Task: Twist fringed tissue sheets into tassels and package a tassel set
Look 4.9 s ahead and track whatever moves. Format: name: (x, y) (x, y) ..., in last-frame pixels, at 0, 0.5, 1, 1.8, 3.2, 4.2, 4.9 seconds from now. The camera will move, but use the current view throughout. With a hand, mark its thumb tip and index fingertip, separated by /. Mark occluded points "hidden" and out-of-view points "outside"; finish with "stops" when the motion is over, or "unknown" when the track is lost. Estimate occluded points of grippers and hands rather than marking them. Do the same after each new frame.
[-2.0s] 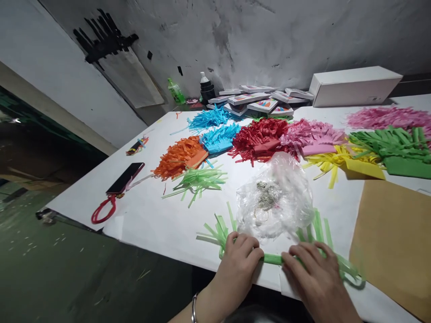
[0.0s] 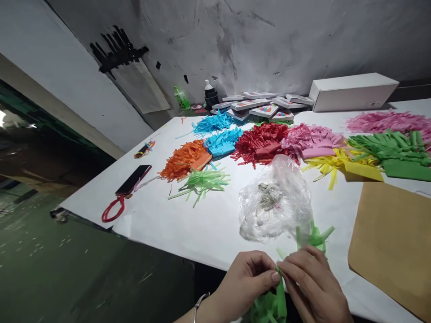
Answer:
green fringed tissue tassel: (280, 280) (285, 270) (287, 258) (289, 244) (283, 275) (286, 296) (285, 293)
left hand: (284, 275)/(278, 280) (275, 270)/(277, 274) (271, 233)/(276, 229) (275, 226)/(279, 231) (271, 255)/(268, 255) (277, 290)/(278, 289) (275, 286)/(280, 290)
right hand: (289, 276)/(279, 270) (283, 279)/(274, 255) unknown

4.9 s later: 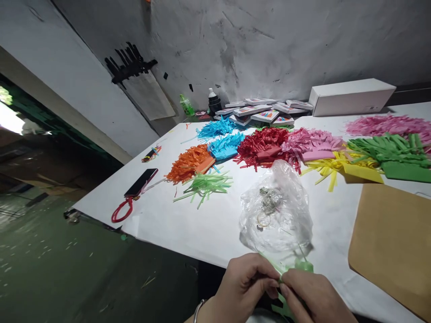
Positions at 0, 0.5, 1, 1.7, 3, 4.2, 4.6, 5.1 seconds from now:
green fringed tissue tassel: (284, 287) (282, 284) (281, 276) (281, 273) (282, 277) (278, 290) (280, 285) (280, 290)
left hand: (275, 279)/(279, 285) (282, 281)/(278, 280) (280, 275)/(277, 277) (275, 270)/(275, 274) (275, 271)/(274, 271) (273, 278)/(276, 280) (274, 273)/(273, 273) (274, 282)/(278, 283)
right hand: (283, 282)/(287, 305) (285, 280)/(288, 303) (279, 278)/(280, 300) (284, 280)/(281, 299) (287, 284)/(279, 289) (279, 275)/(275, 289) (288, 282)/(279, 280) (280, 279)/(278, 290)

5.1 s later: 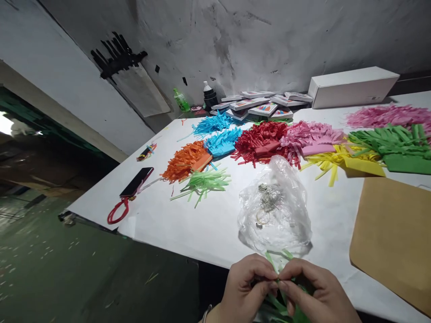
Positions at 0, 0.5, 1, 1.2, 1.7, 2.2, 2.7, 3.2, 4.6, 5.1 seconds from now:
green fringed tissue tassel: (280, 292) (281, 288) (281, 290) (281, 290) (282, 294) (282, 291) (282, 296) (282, 300) (284, 308) (283, 299)
left hand: (275, 284)/(278, 285) (275, 276)/(273, 278) (275, 277)/(274, 279) (274, 276)/(273, 279) (275, 276)/(273, 276) (275, 278)/(273, 278) (275, 279)/(275, 284) (276, 276)/(274, 284) (275, 288)/(275, 294) (267, 284)/(272, 289)
right hand: (280, 280)/(279, 291) (290, 284)/(278, 277) (290, 281)/(278, 282) (292, 282)/(278, 286) (283, 277)/(282, 294) (286, 280)/(280, 287) (279, 276)/(277, 291) (288, 283)/(279, 293) (288, 287)/(282, 301) (293, 286)/(284, 296)

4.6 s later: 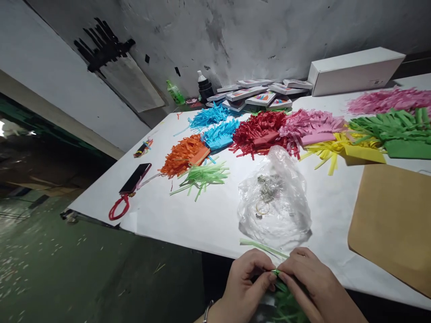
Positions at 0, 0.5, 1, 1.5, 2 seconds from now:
green fringed tissue tassel: (283, 292) (282, 283) (279, 282) (276, 281) (273, 278)
left hand: (274, 274)/(275, 279) (267, 270)/(271, 275) (273, 274)/(274, 271) (262, 264)/(270, 268) (256, 263)/(267, 268)
right hand: (287, 273)/(282, 285) (292, 271)/(283, 281) (285, 272)/(282, 291) (279, 266)/(272, 275) (280, 268)/(271, 270)

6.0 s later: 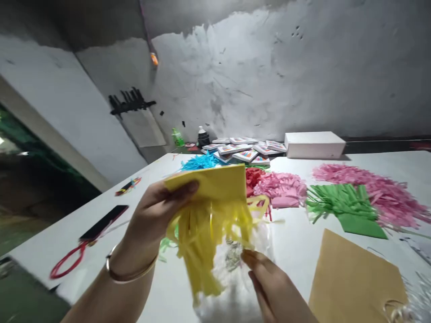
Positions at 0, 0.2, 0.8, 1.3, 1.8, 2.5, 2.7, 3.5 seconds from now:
stack of yellow fringed tissue sheets: (209, 215) (174, 270) (195, 280) (199, 290) (203, 285) (209, 296) (209, 293) (214, 293)
left hand: (204, 186)/(204, 185) (180, 231)/(180, 240) (167, 260)/(177, 280) (170, 277)/(194, 254) (171, 266)/(203, 256) (190, 283)/(205, 254) (193, 275)/(207, 259) (173, 282)/(187, 280)
right hand: (263, 278)/(246, 258) (246, 266)/(235, 270) (218, 255)/(219, 251) (185, 291)/(185, 300) (187, 297)/(182, 290) (193, 287)/(197, 299) (200, 282)/(199, 289) (224, 268)/(225, 257)

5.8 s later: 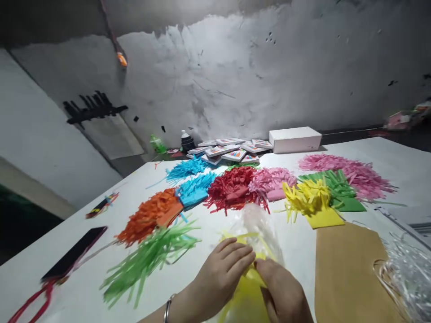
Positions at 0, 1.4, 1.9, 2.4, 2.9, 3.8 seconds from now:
single yellow fringed tissue sheet: (248, 283) hidden (268, 322) (295, 281) (259, 300) (265, 304)
left hand: (245, 273)/(261, 263) (250, 270)/(254, 258) (252, 306)/(277, 322) (245, 304)/(249, 301) outside outside

